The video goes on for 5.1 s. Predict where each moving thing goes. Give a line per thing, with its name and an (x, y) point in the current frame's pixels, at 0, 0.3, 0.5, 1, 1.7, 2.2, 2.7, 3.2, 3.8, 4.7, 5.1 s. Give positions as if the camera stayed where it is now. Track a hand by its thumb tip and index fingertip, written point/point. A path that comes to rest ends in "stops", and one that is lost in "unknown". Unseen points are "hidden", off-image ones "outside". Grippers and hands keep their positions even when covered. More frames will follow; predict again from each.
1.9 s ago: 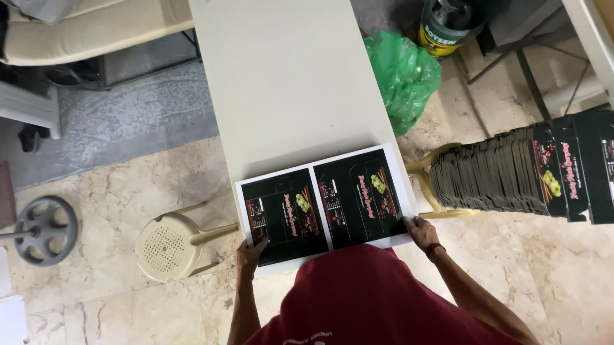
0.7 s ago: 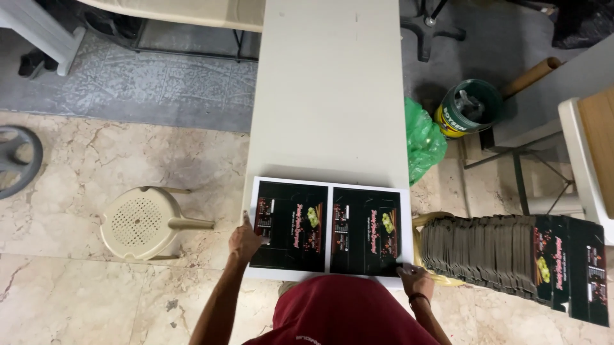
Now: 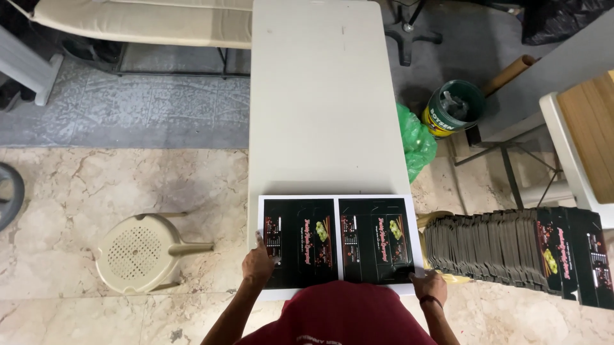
batch of die-cut sheets with white borders: (339, 243) (339, 244) (338, 240) (341, 240) (341, 243) (331, 263) (336, 256) stops
thick stack of printed sheets: (339, 243) (339, 244) (338, 240) hidden hidden (339, 206) stops
left hand: (279, 257)/(255, 231) (279, 257)/(255, 231) (280, 256)/(258, 232) (281, 257)/(262, 233) (264, 268)/(252, 264) (257, 304)/(245, 291) (403, 275)/(379, 238) (403, 276)/(380, 231) (394, 276)/(392, 239) (393, 270)/(395, 247) (336, 260)/(335, 241)
right hand: (409, 274)/(424, 274) (411, 274)/(422, 279) (409, 274)/(422, 276) (412, 263)/(416, 270) (416, 272)/(413, 278) (402, 288)/(402, 296) (405, 284)/(409, 292) (401, 279)/(417, 283) (408, 240)/(409, 253) (411, 242)/(414, 241) (423, 288)/(417, 289)

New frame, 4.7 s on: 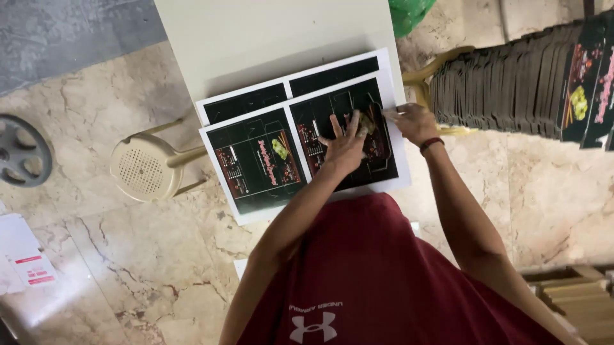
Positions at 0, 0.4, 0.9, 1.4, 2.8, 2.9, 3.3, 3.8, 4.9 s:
batch of die-cut sheets with white borders: (300, 149) (303, 149) (301, 151) (297, 155) (307, 152) (305, 153) (307, 152) (309, 150) (311, 157)
left hand: (361, 155)/(364, 127) (292, 158)/(289, 137) (306, 168)/(307, 158) (300, 179)/(307, 163) (333, 167)/(374, 154) (336, 185)/(374, 157) (366, 179)/(381, 136) (364, 169)/(382, 135) (364, 165)/(385, 135)
right hand: (388, 113)/(395, 110) (404, 162)/(400, 162) (358, 188)/(365, 179) (345, 194)/(348, 186) (355, 182)/(348, 197) (355, 182)/(352, 191) (356, 180)/(353, 185) (359, 171)/(353, 174) (368, 175)/(367, 178)

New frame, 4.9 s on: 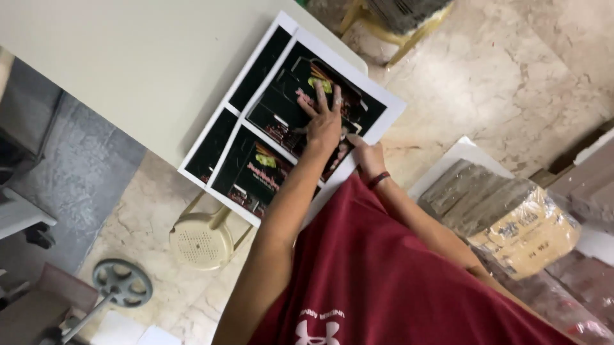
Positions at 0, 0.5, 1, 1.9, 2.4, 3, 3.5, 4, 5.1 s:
batch of die-cut sheets with white borders: (283, 153) (285, 153) (285, 143) (294, 139) (292, 137) (281, 140) (277, 148) (276, 151) (282, 147)
left hand: (339, 127)/(337, 88) (243, 132)/(214, 120) (224, 149)/(214, 137) (248, 151)/(240, 123) (233, 161)/(220, 141) (222, 159)/(215, 145) (221, 185)/(201, 165) (273, 220)/(274, 180) (303, 194)/(282, 156)
right hand: (338, 135)/(344, 137) (329, 177)/(341, 168) (301, 199)/(304, 197) (312, 192)/(326, 178) (350, 131)/(361, 126) (332, 137)/(351, 130) (276, 222)/(284, 219) (278, 227)/(275, 236) (309, 186)/(309, 198)

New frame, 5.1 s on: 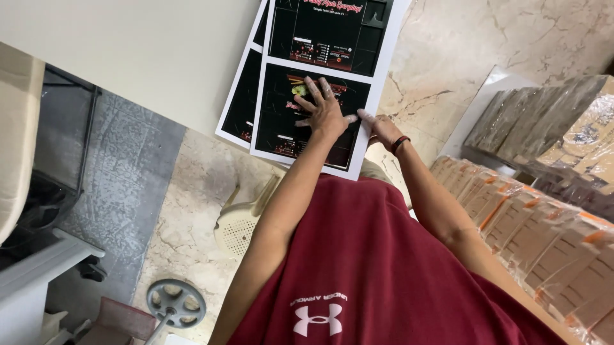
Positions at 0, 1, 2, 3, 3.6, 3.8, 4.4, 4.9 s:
batch of die-cut sheets with white borders: (319, 70) (315, 69) (313, 62) (345, 99) (279, 118) (294, 101) (293, 98) (300, 81)
left hand: (352, 118)/(321, 79) (333, 129)/(348, 95) (337, 130)/(337, 109) (307, 66)/(301, 67) (314, 145)/(333, 138) (327, 149)/(348, 153) (357, 70)/(335, 48) (374, 26)/(321, 5)
right hand: (356, 109)/(357, 128) (343, 117)/(352, 121) (328, 106)/(336, 102) (397, 91)/(396, 88) (238, 75)/outside (348, 40)/(368, 4) (383, 48)/(393, 56) (383, 43)/(411, 32)

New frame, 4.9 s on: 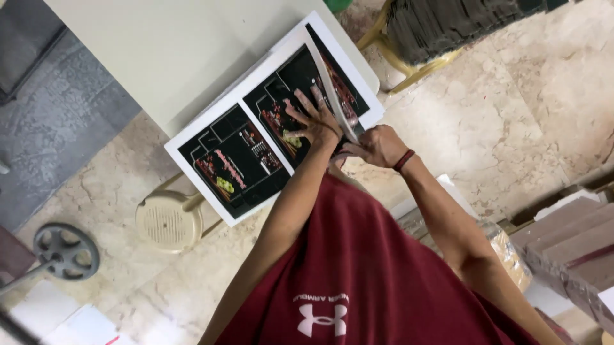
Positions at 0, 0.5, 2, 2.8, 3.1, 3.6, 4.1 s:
bunch of dark green box blanks: hidden hidden hidden (312, 109) (311, 111) (376, 99) outside
left hand: (348, 125)/(313, 89) (319, 150)/(328, 106) (305, 141)/(342, 125) (351, 163)/(349, 147) (348, 166)/(341, 156) (327, 177)/(323, 163) (353, 157)/(351, 148)
right hand: (344, 149)/(368, 152) (328, 147)/(323, 166) (317, 153)/(317, 155) (392, 132)/(375, 137) (354, 141)/(350, 143) (403, 95)/(399, 83) outside

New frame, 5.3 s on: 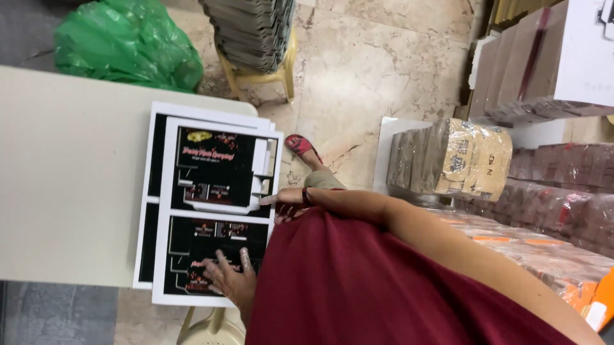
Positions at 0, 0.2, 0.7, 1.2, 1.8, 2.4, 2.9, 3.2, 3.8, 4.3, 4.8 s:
batch of die-cut sheets with white borders: (219, 216) (214, 226) (206, 224) (212, 221) (213, 222) (206, 230) (218, 215) (218, 211) (197, 222) (21, 206) (60, 182)
bunch of dark green box blanks: hidden hidden hidden hidden hidden (223, 245) (224, 246) (222, 245) (211, 251) (218, 248) (218, 248)
left hand: (246, 251)/(217, 249) (248, 257)/(218, 250) (243, 242)/(204, 241) (249, 274)/(222, 243) (258, 262)/(227, 237) (223, 303)/(195, 299) (234, 285)/(217, 309) (235, 286)/(223, 306) (196, 315)/(181, 329) (34, 306)/(8, 327) (76, 257)/(71, 270)
right hand: (261, 203)/(273, 211) (250, 229)/(266, 228) (253, 225)/(251, 220) (244, 284)/(254, 271) (248, 274)/(248, 274) (258, 282)/(265, 278) (259, 131)/(258, 103) (261, 133)/(257, 117) (221, 119)/(220, 104) (86, 97)/(79, 77) (94, 102)/(98, 89)

